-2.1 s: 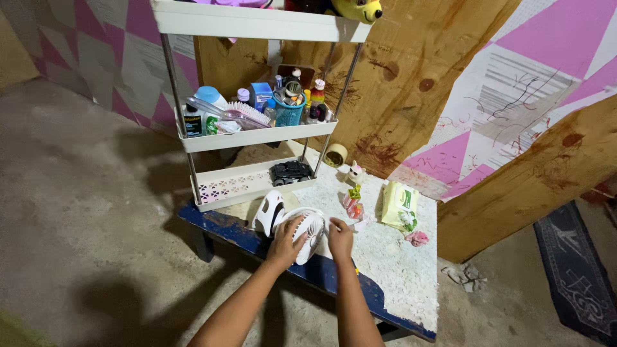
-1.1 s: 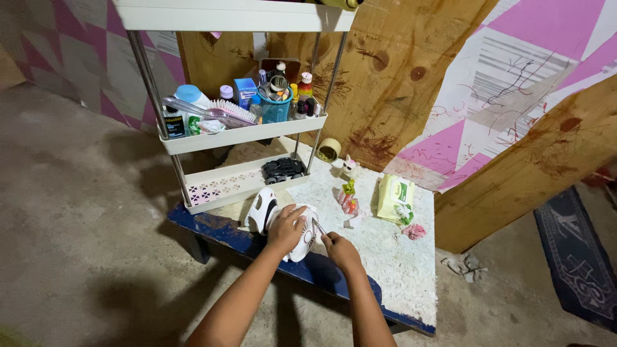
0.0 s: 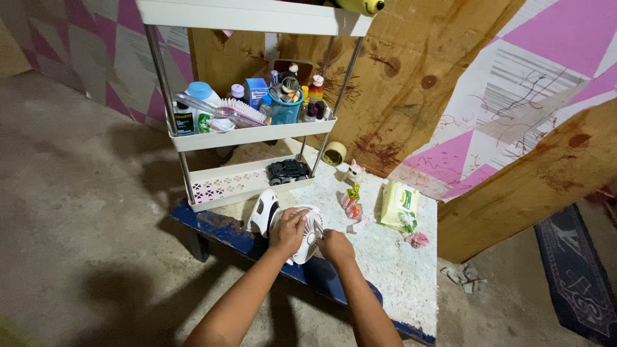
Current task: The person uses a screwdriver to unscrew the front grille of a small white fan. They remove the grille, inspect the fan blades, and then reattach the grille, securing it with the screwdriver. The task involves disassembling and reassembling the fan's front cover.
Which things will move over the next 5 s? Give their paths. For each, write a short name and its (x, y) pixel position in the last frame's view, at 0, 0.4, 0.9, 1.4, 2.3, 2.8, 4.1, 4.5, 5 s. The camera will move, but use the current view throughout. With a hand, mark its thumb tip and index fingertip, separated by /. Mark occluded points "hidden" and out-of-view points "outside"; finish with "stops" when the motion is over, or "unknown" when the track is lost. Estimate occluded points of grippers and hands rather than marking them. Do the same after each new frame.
small white fan: (290, 227) (289, 230) (290, 230) (292, 230) (294, 236) (296, 236) (299, 243) (298, 250) (306, 232)
black and yellow screwdriver: (325, 239) (321, 243) (320, 240) (324, 240) (342, 256) (352, 256) (365, 274) stops
left hand: (304, 219)/(307, 212) (302, 218)/(305, 212) (303, 221)/(302, 210) (309, 229)/(304, 210) (299, 232)/(297, 216) (298, 234)/(294, 215) (295, 216)/(292, 201) (310, 215)/(297, 216) (311, 207)/(303, 201)
right hand: (319, 240)/(322, 240) (312, 241)/(320, 243) (319, 234)/(324, 244) (320, 230)/(325, 244) (333, 243)/(335, 254) (342, 246)/(348, 239) (304, 225)/(323, 217) (302, 232)/(318, 221) (302, 224)/(323, 208)

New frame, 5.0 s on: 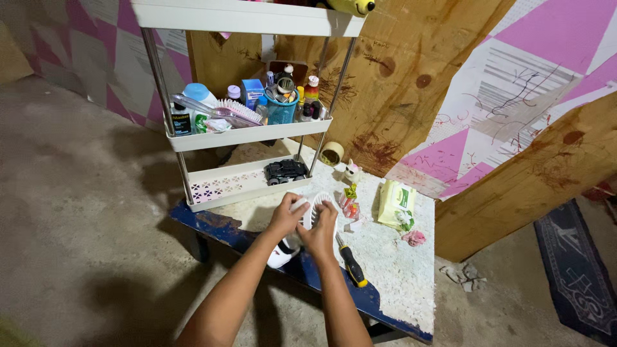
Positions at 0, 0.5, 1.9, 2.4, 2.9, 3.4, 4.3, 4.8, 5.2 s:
small white fan: (301, 229) (303, 222) (285, 224) (289, 224) (294, 226) (298, 226) stops
left hand: (307, 206)/(299, 200) (283, 203)/(283, 202) (273, 218)/(268, 199) (291, 224)/(284, 184) (301, 219)/(288, 193) (302, 204)/(302, 192) (304, 195)/(310, 189) (312, 199)/(309, 189) (306, 210)/(300, 190)
right hand: (297, 222)/(317, 206) (328, 211)/(336, 206) (295, 228)/(312, 201) (298, 222)/(316, 197) (314, 207)/(316, 207) (313, 205)/(311, 201) (314, 201)/(313, 195) (314, 205)/(313, 198) (313, 203)/(322, 190)

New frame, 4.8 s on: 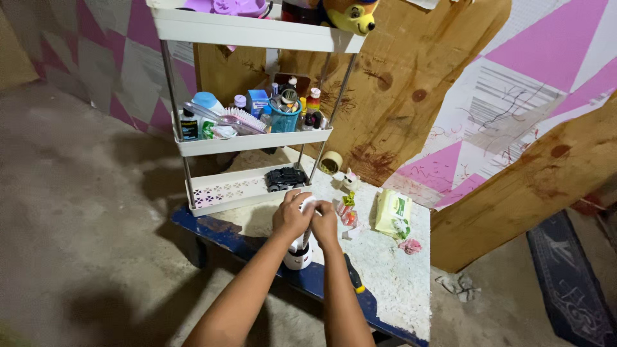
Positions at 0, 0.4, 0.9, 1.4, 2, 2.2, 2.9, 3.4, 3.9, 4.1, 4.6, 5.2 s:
small white fan: (302, 231) (300, 230) (295, 229) (297, 229) (299, 220) (299, 218) (298, 215) (296, 216) (301, 224) (303, 223) (313, 220) (317, 218)
left hand: (313, 205)/(310, 195) (307, 216)/(301, 197) (301, 224)/(291, 199) (304, 227)/(295, 201) (312, 190)/(300, 178) (309, 187)/(296, 178) (302, 188)/(291, 178) (298, 190)/(283, 180) (314, 208)/(307, 190) (307, 218)/(304, 188) (311, 243)/(315, 191) (318, 245)/(323, 194)
right hand: (314, 212)/(314, 205) (313, 210)/(322, 197) (302, 207)/(302, 197) (304, 205)/(302, 198) (305, 235)/(310, 230) (300, 231)/(308, 228) (296, 230)/(300, 234) (291, 234)/(302, 230) (294, 244)/(325, 218) (295, 245)/(320, 211) (316, 241)/(332, 204) (329, 183)/(321, 180)

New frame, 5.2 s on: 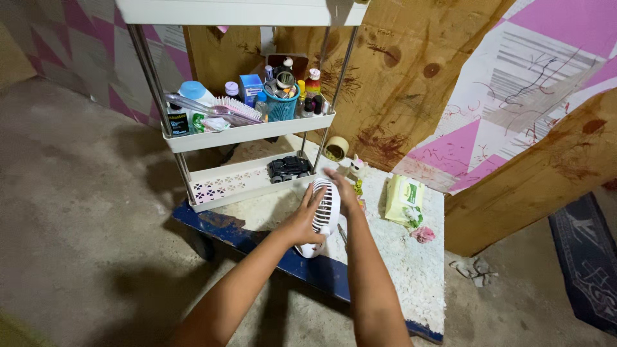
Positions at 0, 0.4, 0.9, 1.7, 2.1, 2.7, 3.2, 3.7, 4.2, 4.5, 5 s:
small white fan: (321, 212) (318, 215) (304, 217) (281, 214) stops
black and yellow screwdriver: (343, 237) (343, 237) (343, 237) (355, 252) (350, 243) (318, 233) (322, 219) stops
left hand: (322, 241)/(326, 187) (318, 243)/(320, 192) (314, 229)/(296, 186) (277, 207)/(279, 177) (290, 186)/(281, 175) (285, 182)/(277, 174) (287, 184)/(278, 175) (281, 179)/(278, 176) (290, 185)/(279, 179) (288, 183)/(280, 187) (285, 179)/(282, 185)
right hand: (334, 173)/(325, 170) (328, 179)/(318, 179) (311, 183)/(307, 182) (345, 250)/(356, 243) (344, 246)/(350, 238) (307, 228)/(316, 228) (314, 219)/(322, 221) (308, 221)/(321, 223) (311, 220)/(323, 223) (311, 219)/(322, 223) (307, 216)/(316, 220)

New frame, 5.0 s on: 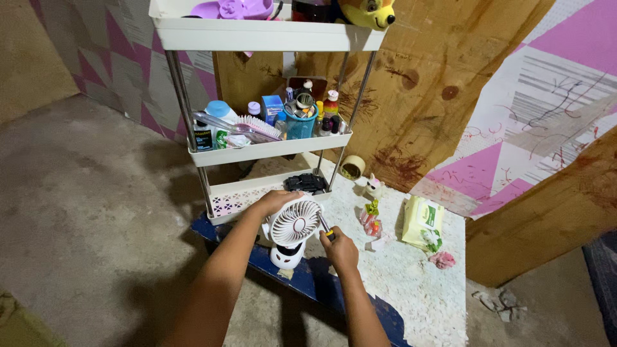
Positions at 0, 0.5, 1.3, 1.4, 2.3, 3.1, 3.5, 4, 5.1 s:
black and yellow screwdriver: (331, 235) (331, 234) (338, 238) (335, 239) (332, 232) (333, 237) (336, 232) (348, 234) (346, 231)
left hand: (301, 194)/(297, 200) (301, 196)/(298, 203) (307, 196)/(302, 192) (306, 195)/(303, 192) (309, 199)/(303, 193) (287, 201)/(286, 202) (299, 213)/(291, 206) (300, 224)/(291, 200) (297, 236)/(295, 204)
right hand: (321, 232)/(329, 237) (322, 233)/(331, 236) (330, 242)/(341, 244) (325, 242)/(336, 244) (325, 236)/(335, 235) (324, 237)/(332, 236) (329, 235)/(331, 233) (342, 240)/(348, 230) (343, 239)/(343, 229)

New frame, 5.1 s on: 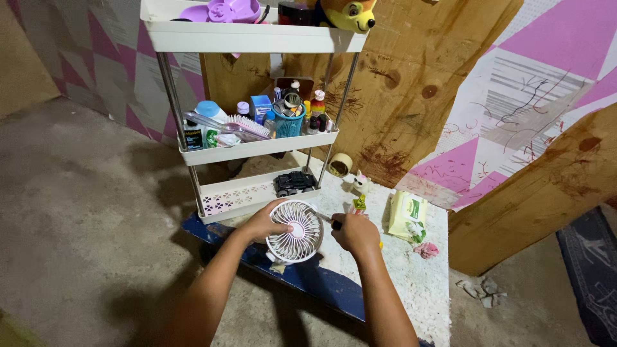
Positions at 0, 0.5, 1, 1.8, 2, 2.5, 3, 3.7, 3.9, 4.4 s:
black and yellow screwdriver: (336, 225) (335, 224) (333, 228) (329, 222) (332, 220) (342, 228) (336, 228) (327, 225) (321, 220) (316, 222)
left hand: (290, 231)/(287, 202) (290, 231)/(287, 201) (290, 229)/(287, 198) (294, 224)/(280, 198) (295, 225)/(282, 198) (286, 219)/(273, 198) (280, 217)/(275, 201) (287, 224)/(277, 204) (289, 225)/(277, 205) (299, 229)/(280, 205)
right hand: (334, 232)/(334, 223) (336, 228)/(333, 222) (329, 233)/(330, 220) (322, 227)/(329, 225) (325, 226)/(333, 224) (333, 231)/(338, 235) (329, 231)/(332, 231) (318, 228)/(323, 226) (313, 225)/(318, 223) (313, 222)/(325, 225)

